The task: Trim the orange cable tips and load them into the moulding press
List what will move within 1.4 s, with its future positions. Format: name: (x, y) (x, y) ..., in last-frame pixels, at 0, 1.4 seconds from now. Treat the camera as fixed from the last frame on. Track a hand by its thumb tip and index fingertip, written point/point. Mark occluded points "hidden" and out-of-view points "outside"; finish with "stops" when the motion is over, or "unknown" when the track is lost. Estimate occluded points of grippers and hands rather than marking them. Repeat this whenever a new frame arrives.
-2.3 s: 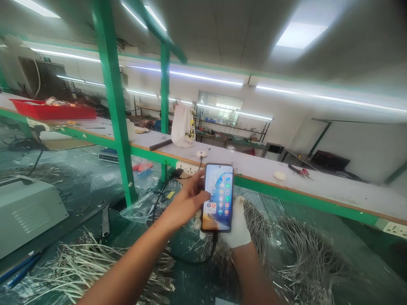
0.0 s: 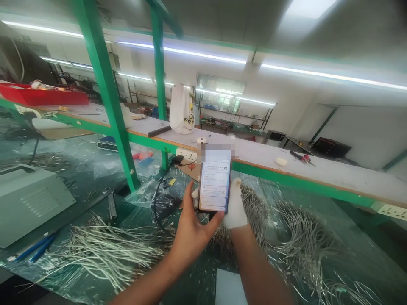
left hand: (220, 211)/(193, 182) (216, 221)/(199, 191)

